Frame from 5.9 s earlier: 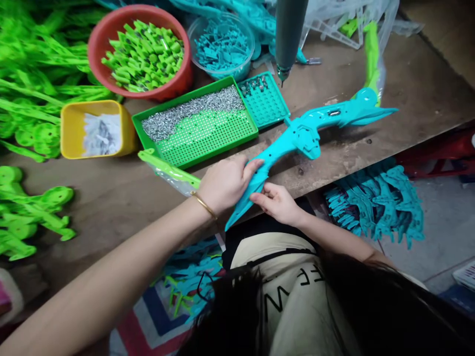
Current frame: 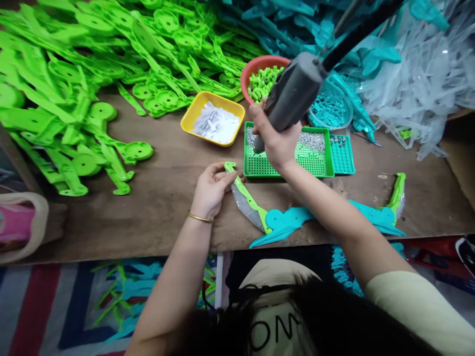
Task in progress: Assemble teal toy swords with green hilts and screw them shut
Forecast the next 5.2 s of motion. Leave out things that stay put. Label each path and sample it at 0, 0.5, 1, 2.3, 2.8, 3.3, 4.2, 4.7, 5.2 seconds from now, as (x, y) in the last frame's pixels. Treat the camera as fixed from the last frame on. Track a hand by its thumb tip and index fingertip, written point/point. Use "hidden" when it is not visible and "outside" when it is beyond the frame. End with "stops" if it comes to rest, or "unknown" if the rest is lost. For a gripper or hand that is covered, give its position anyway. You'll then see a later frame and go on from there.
teal toy sword with green ends: (327, 213) (316, 212) (306, 210) (313, 204) (310, 205) (310, 204) (307, 198) (305, 206) (303, 198)
gray electric screwdriver: (289, 97) (278, 108) (255, 104) (283, 104) (277, 137) (278, 141) (290, 104) (315, 171) hidden
left hand: (240, 173)/(230, 165) (239, 172)/(232, 165) (239, 172)/(234, 165) (248, 194)/(235, 181) (251, 192)/(237, 183) (248, 192)/(235, 182) (251, 202)/(230, 184) stops
right hand: (255, 104)/(253, 103) (243, 113)/(245, 109) (203, 126)/(206, 127) (245, 115)/(248, 114) (230, 156)/(238, 145) (230, 154)/(238, 139) (252, 105)/(257, 112) (248, 193)/(261, 163) unknown

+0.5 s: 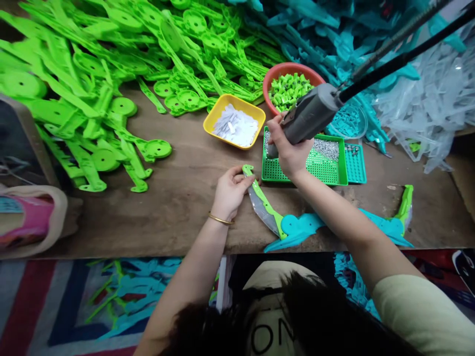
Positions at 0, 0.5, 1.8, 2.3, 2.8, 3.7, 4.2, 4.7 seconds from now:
teal toy sword with green ends: (334, 220) (326, 218) (331, 212) (327, 213) (328, 211) (324, 205) (323, 213) (321, 205)
gray electric screwdriver: (306, 117) (292, 113) (312, 114) (318, 148) (316, 152) (322, 115) (358, 185) hidden
left hand: (259, 176)/(249, 168) (259, 176)/(252, 168) (267, 198)/(251, 184) (270, 196)/(254, 186) (267, 196)/(251, 184) (270, 206)/(246, 186) stops
right hand: (272, 119)/(272, 115) (239, 131)/(237, 130) (274, 122)/(274, 120) (269, 163)/(273, 152) (269, 161)/(272, 146) (287, 113)/(286, 119) (281, 200)/(296, 171) unknown

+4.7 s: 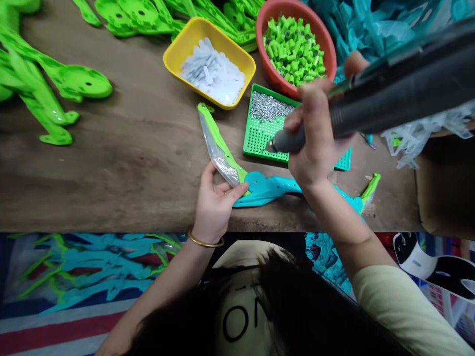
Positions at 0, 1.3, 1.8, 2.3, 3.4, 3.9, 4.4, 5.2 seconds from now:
teal toy sword with green ends: (304, 189) (299, 195) (296, 200) (306, 188) (299, 199) (299, 198) (306, 193) (313, 187)
gray electric screwdriver: hidden (337, 153) (347, 109) (352, 85) hidden hidden (361, 147) (322, 79)
left hand: (251, 185)/(225, 161) (245, 182)/(226, 160) (244, 182)/(227, 160) (242, 182)/(227, 175) (243, 201)/(220, 198) (243, 202)/(222, 196) (238, 202)/(222, 197) (233, 198)/(228, 185)

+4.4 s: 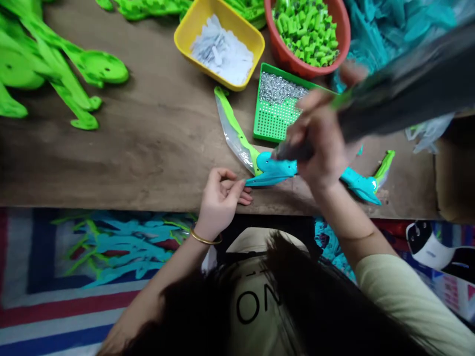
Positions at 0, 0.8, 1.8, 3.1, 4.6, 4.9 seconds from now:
teal toy sword with green ends: (315, 172) (324, 167) (305, 168) (296, 165) (301, 163) (299, 166)
gray electric screwdriver: (382, 99) (334, 44) (380, 131) (383, 139) (402, 113) (396, 123)
left hand: (248, 181)/(233, 178) (243, 179)/(237, 166) (288, 172)/(278, 158) (280, 169)/(270, 161) (302, 185)/(291, 156) (302, 185)/(290, 158)
right hand: (325, 72)/(321, 90) (289, 41)/(292, 47) (311, 145)/(332, 110) (301, 149)/(313, 127) (343, 94)/(336, 97) (318, 117)/(318, 111)

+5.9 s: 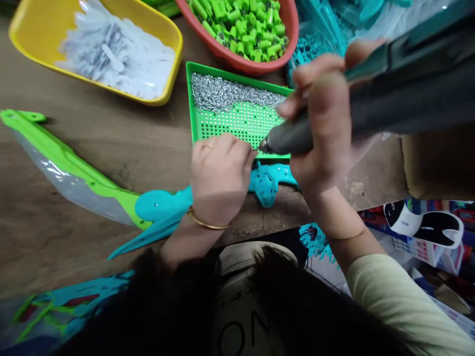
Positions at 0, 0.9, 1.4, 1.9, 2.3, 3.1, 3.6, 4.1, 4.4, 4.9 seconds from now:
teal toy sword with green ends: (264, 183) (265, 182) (265, 188) (265, 185) (264, 184) (267, 185) (252, 195) (246, 192) (246, 192) (250, 188)
gray electric screwdriver: hidden hidden hidden (339, 55) (332, 60) (356, 75) (374, 86) (326, 68) (333, 66) (408, 166)
left hand: (250, 149)/(251, 150) (274, 206)/(258, 168) (276, 205)/(257, 168) (272, 209)/(255, 169) (272, 207)/(254, 170) (269, 197)/(258, 167) (268, 209)/(250, 175) (264, 198)/(254, 181) (264, 196)/(252, 178) (265, 192)/(256, 176)

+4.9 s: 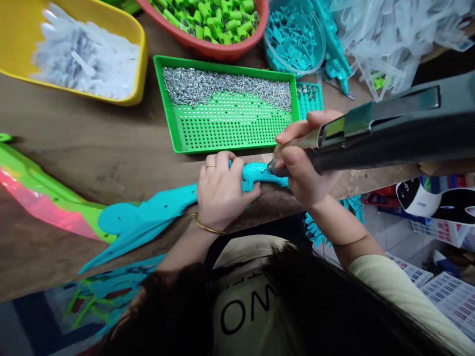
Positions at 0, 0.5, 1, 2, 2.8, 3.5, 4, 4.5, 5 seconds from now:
teal toy sword with green ends: (239, 180) (237, 183) (238, 178) (239, 177) (237, 179) (234, 178) (233, 184) (212, 189) (212, 188)
gray electric screwdriver: (375, 131) (333, 78) (307, 45) (359, 154) (313, 41) (412, 153) (458, 87) (317, 49) (303, 52)
left hand: (256, 182)/(245, 167) (255, 181)/(245, 164) (252, 181)/(244, 167) (254, 179)/(248, 162) (254, 181)/(246, 163) (258, 176)/(243, 161) (288, 191)/(281, 168) (274, 201)/(263, 175) (274, 202)/(265, 174)

